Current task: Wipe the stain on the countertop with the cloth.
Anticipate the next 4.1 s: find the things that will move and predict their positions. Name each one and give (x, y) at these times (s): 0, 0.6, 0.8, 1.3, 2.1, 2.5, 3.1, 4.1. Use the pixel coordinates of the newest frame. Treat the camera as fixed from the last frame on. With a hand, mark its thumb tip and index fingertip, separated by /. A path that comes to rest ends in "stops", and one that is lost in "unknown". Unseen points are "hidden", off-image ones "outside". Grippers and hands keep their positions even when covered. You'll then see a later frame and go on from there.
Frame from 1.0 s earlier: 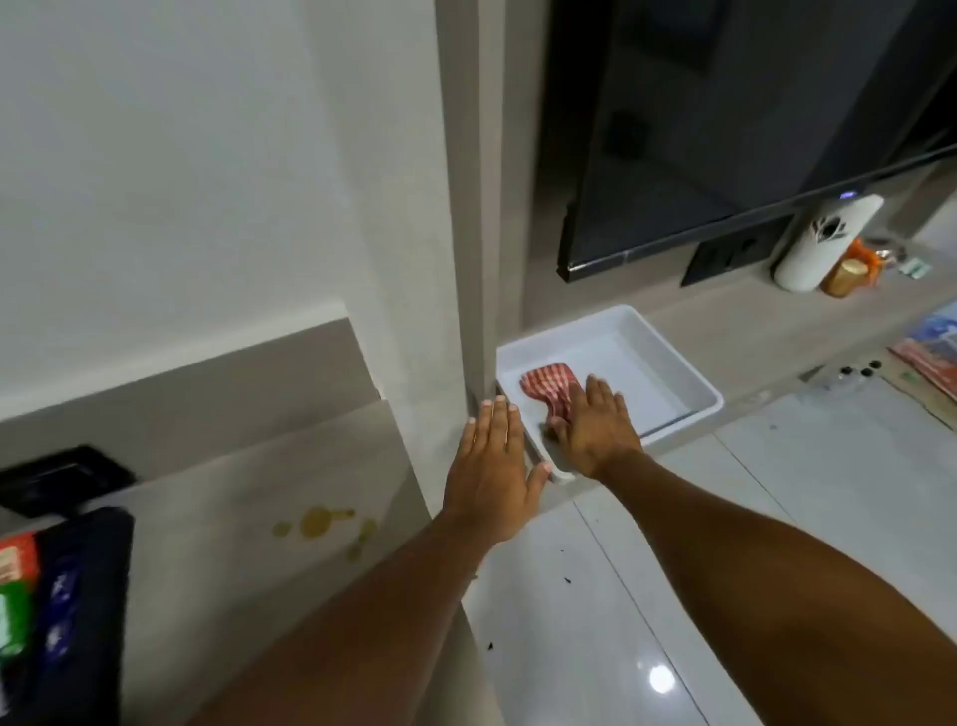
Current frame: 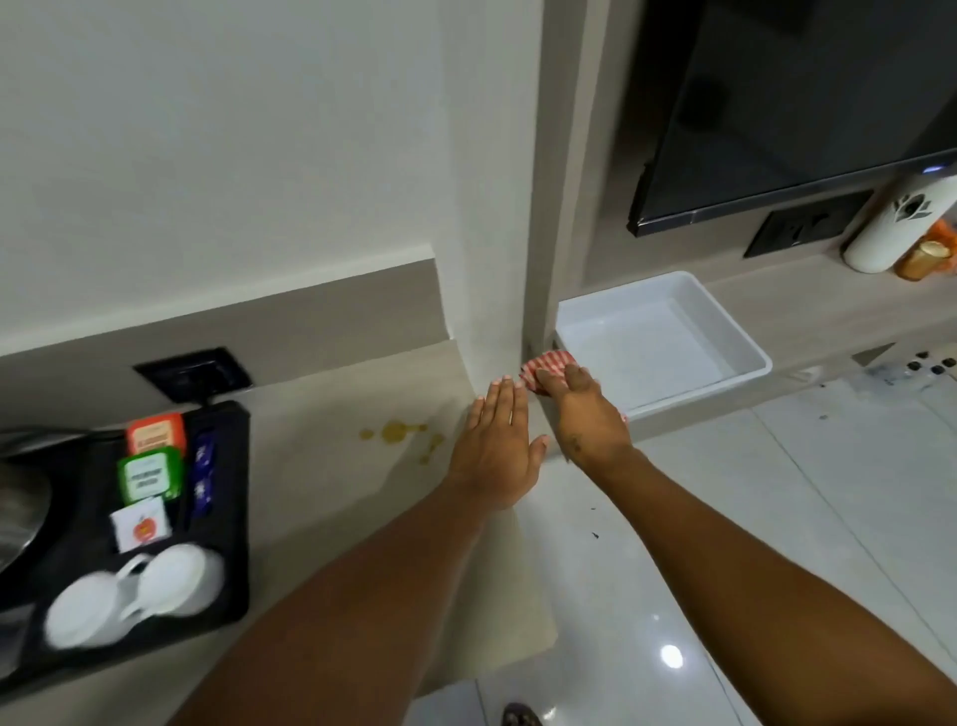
red and white checkered cloth: (555, 374) (467, 584) (463, 589) (445, 462) (390, 405) (346, 402) (332, 447) (358, 492)
left hand: (543, 434)/(518, 383) (331, 674)/(291, 605) (329, 660)/(294, 589) (329, 654)/(296, 580) (333, 655)/(298, 581) (334, 657)/(297, 581) (335, 653)/(296, 578) (331, 658)/(287, 586)
right hand: (544, 408)/(542, 368) (430, 623)/(437, 563) (405, 609)/(436, 547) (398, 482)/(442, 438) (349, 441)/(381, 391) (309, 436)/(327, 394) (313, 483)/(309, 448) (355, 520)/(336, 496)

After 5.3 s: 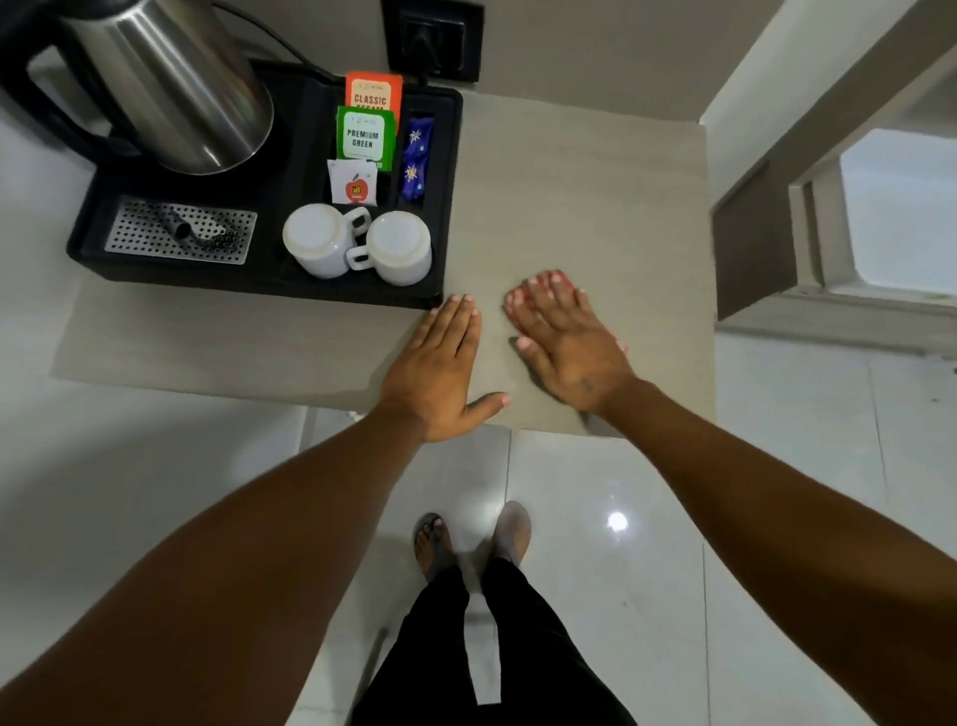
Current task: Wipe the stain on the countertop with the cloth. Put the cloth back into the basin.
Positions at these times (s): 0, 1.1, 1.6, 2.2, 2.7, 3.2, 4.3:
red and white checkered cloth: (550, 301) (613, 360) (590, 256) (561, 193) (639, 250) (671, 274) (869, 205)
left hand: (506, 393)/(470, 311) (504, 385)/(476, 309) (502, 386)/(482, 316) (502, 388)/(482, 317) (504, 385)/(483, 316) (598, 308)/(585, 244) (856, 216)/(840, 166)
right hand: (528, 336)/(523, 293) (567, 381)/(595, 335) (550, 275)/(569, 239) (529, 212)/(532, 182) (607, 262)/(614, 221) (659, 292)/(651, 248) (848, 206)/(864, 177)

